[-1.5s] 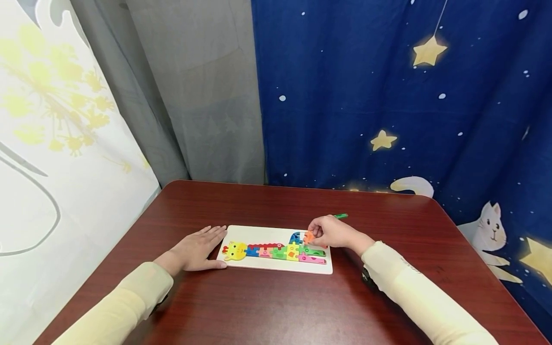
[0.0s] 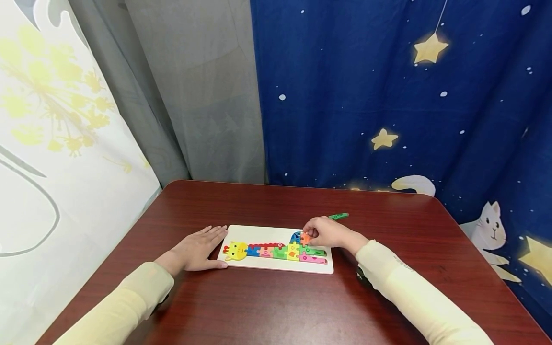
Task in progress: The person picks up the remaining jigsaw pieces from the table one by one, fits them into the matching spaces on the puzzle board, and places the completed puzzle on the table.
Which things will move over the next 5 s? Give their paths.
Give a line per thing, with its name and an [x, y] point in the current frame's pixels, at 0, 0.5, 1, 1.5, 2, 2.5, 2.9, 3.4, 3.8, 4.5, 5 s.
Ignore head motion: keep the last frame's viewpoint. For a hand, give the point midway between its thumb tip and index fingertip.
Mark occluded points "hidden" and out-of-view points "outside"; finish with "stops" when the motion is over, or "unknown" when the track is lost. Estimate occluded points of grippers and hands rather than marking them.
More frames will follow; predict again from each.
right hand: [301, 240] [301, 241] [301, 242] [302, 241] [303, 237] [321, 225] [333, 214] [343, 210] [345, 212] [343, 216] [343, 217]

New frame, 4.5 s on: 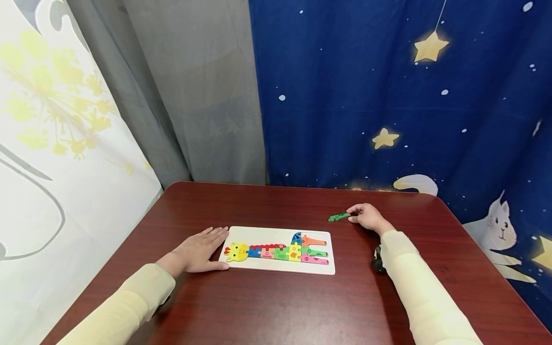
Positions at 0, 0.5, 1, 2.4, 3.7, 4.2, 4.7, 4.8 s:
dark green giraffe leg puzzle piece: [339, 217] [339, 217] [338, 216] [327, 225] [314, 231] stops
right hand: [344, 217] [344, 218] [345, 218] [336, 227] [322, 232] stops

